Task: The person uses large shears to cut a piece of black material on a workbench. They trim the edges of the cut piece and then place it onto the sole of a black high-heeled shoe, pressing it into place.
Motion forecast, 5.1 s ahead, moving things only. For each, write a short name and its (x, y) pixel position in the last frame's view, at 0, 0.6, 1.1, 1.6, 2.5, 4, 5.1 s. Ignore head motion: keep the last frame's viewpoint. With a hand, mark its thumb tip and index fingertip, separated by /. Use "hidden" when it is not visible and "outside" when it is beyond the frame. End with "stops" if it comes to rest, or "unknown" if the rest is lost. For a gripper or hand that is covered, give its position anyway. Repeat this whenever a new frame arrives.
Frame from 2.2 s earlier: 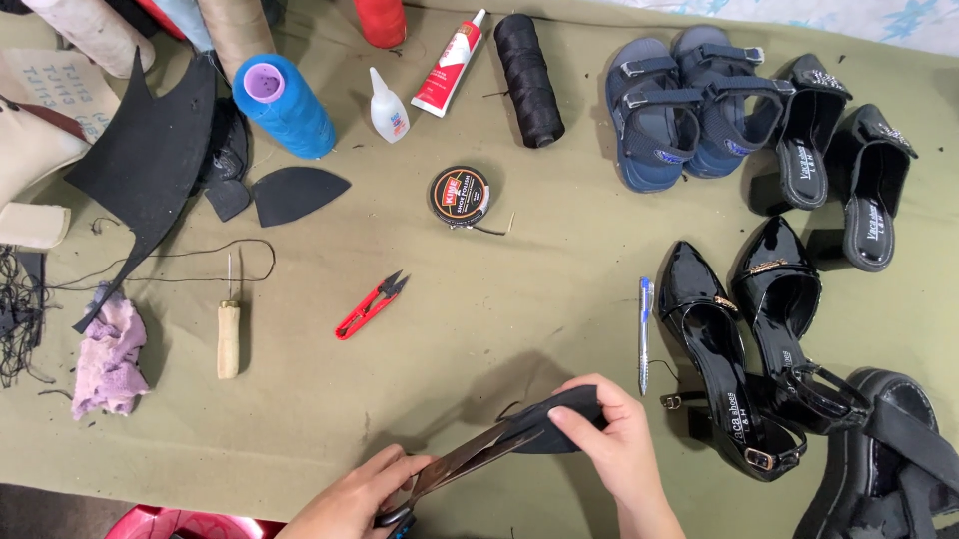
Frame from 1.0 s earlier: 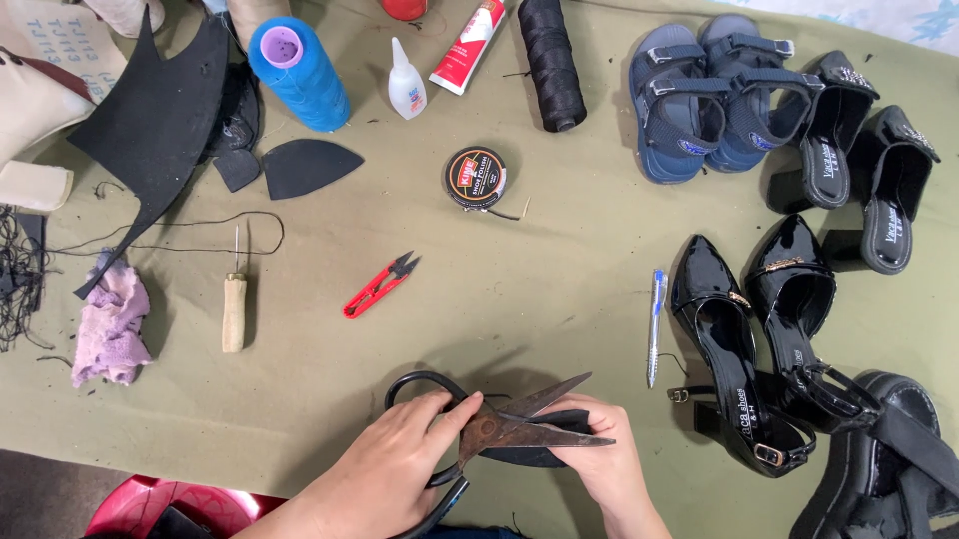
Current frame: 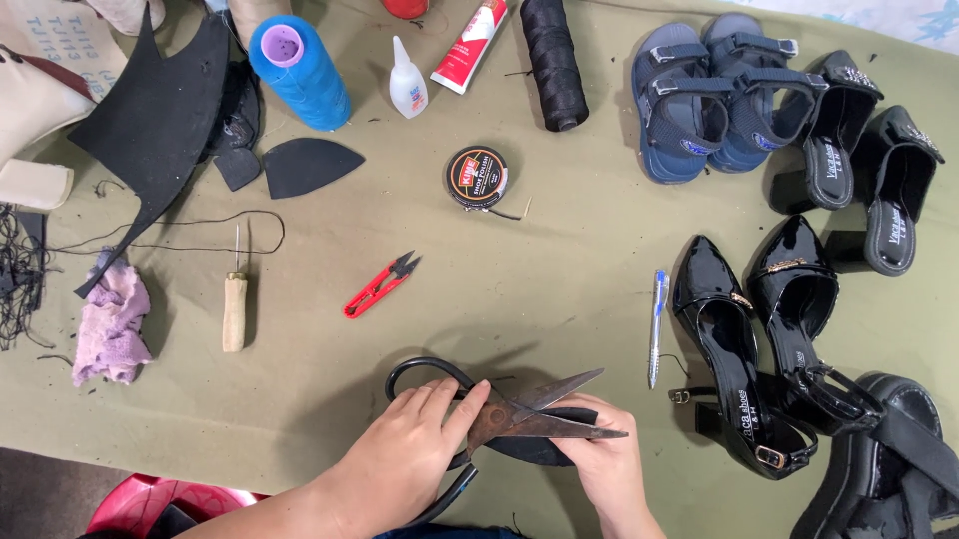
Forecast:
left hand: (424, 441)/(482, 387) (414, 448)/(469, 389) (417, 444)/(470, 388) (413, 444)/(464, 394) (411, 442)/(464, 391) (412, 435)/(470, 376) (409, 434)/(467, 382)
right hand: (541, 423)/(536, 416) (529, 431)/(527, 417) (532, 423)/(528, 416) (529, 424)/(521, 418) (524, 419)/(512, 414) (536, 417)/(533, 409) (536, 418)/(535, 412)

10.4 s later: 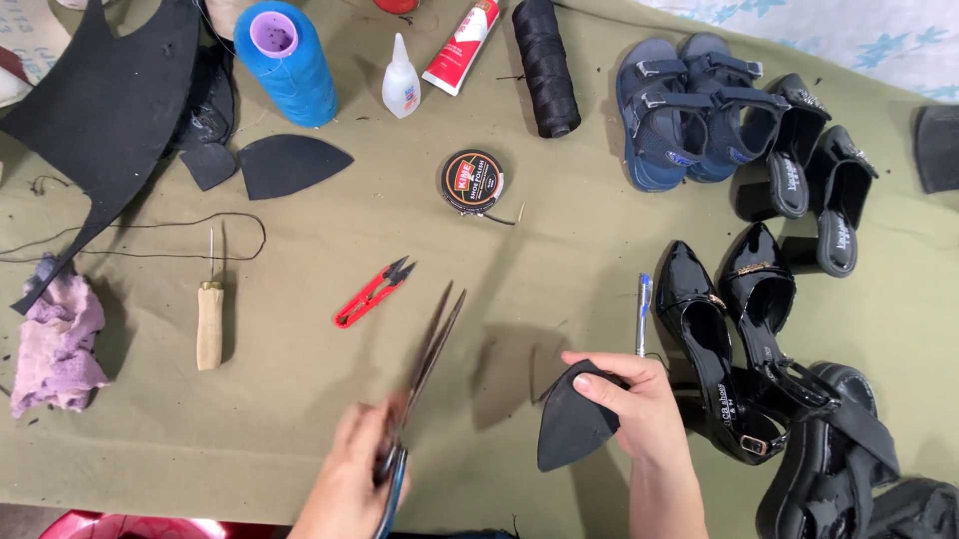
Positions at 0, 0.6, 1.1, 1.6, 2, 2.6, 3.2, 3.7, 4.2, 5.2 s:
large black-handled metal shears: (402, 415) (431, 374) (427, 367) stops
pointed black sole piece: (574, 419) (554, 405) (528, 412) (532, 414) (538, 400) (533, 400) (531, 409) (532, 407) (527, 388) (535, 389)
left hand: (405, 463)/(402, 405) (405, 423)/(416, 355) (518, 457)/(488, 369) (528, 462)/(511, 375) (525, 453)/(511, 387) (513, 447)/(504, 390) (529, 481)/(507, 397) (526, 479)/(507, 394) (482, 407)/(490, 372) (480, 405)/(491, 371)
right hand: (578, 380)/(572, 362) (570, 377)/(557, 360) (539, 379)/(528, 362) (543, 379)/(534, 364) (557, 358)/(549, 355) (551, 359)/(548, 364) (540, 366)/(531, 358) (540, 368)/(531, 359) (560, 362)/(537, 337) (590, 354)/(540, 334)

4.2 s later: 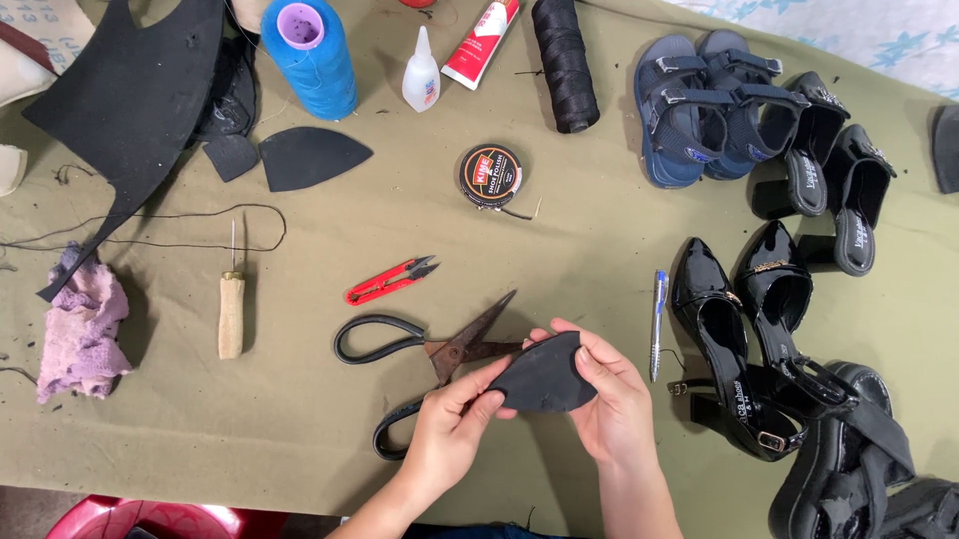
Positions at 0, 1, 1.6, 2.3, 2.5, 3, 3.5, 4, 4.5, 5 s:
pointed black sole piece: (544, 377) (553, 378) (569, 357) (592, 386) (587, 394) (611, 455) (584, 423) stops
left hand: (499, 395)/(507, 361) (497, 393)/(508, 360) (425, 415)/(420, 364) (593, 420)/(598, 421) (586, 423)/(585, 427) (594, 470)/(589, 482) (496, 481)/(511, 480) outside (380, 494)/(374, 489) outside/(378, 531)
right hand: (578, 352)/(554, 327) (608, 344)/(557, 324) (599, 344)/(586, 311) (612, 375)/(592, 334) (604, 388)/(585, 342) (624, 437)/(603, 385) (615, 409)/(603, 369) (616, 408)/(611, 362) (615, 410)/(616, 352) (608, 403)/(601, 364)

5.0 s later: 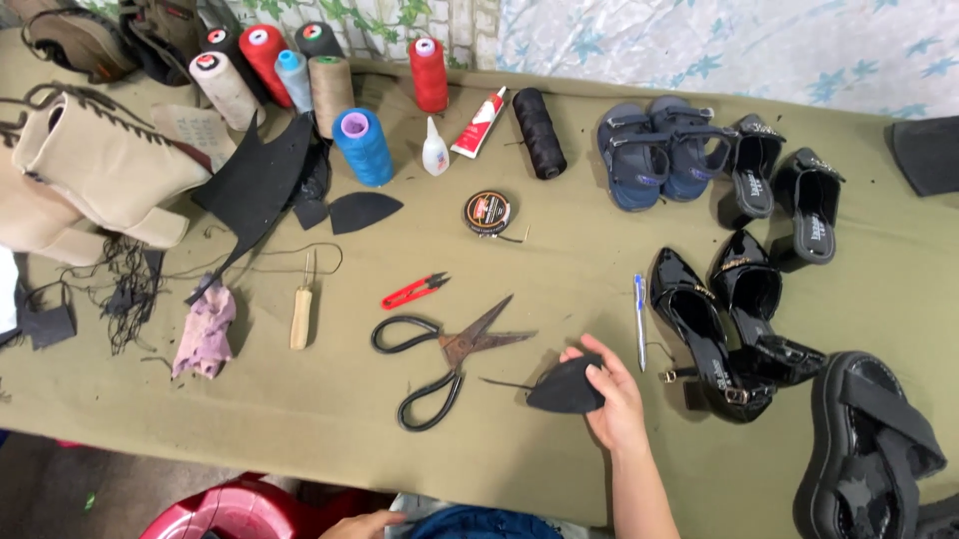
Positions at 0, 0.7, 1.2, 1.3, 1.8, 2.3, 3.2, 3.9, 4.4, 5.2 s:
large black-handled metal shears: (456, 346) (455, 351) (432, 387) (446, 401) (488, 427) (491, 438) (491, 446) (492, 445) stops
pointed black sole piece: (568, 386) (567, 371) (574, 351) (572, 349) (572, 363) (574, 361) (576, 361) (571, 373) (573, 359) (552, 389)
left hand: outside/(407, 511) (431, 385)/(434, 335) (463, 441)/(461, 391) (463, 424)/(468, 405) (469, 449)/(487, 427) (478, 452)/(492, 443) (475, 465)/(493, 452) (479, 471)/(492, 447) (482, 468)/(491, 449) (475, 462)/(487, 447)
right hand: (588, 367)/(584, 341) (588, 350)/(581, 340) (586, 335)/(585, 333) (583, 334)/(580, 330) (582, 346)/(578, 346) (576, 349)/(576, 352) (579, 349)/(577, 352) (573, 358)/(575, 360) (567, 361)/(567, 356) (551, 369)/(557, 374)

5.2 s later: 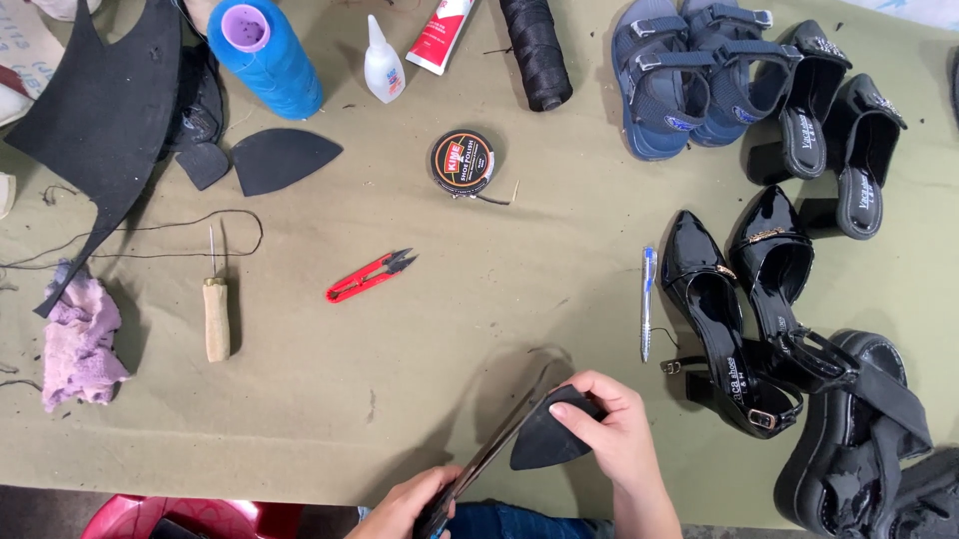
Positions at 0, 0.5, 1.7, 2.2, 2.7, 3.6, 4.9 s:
large black-handled metal shears: (474, 466) (467, 463) (502, 416) (503, 413) (508, 414) stops
left hand: (462, 519)/(472, 480) (455, 496)/(474, 470) (452, 486)/(478, 383) (482, 465)/(471, 379) (454, 448)/(482, 378) (450, 441)/(482, 378) (460, 434)/(492, 374)

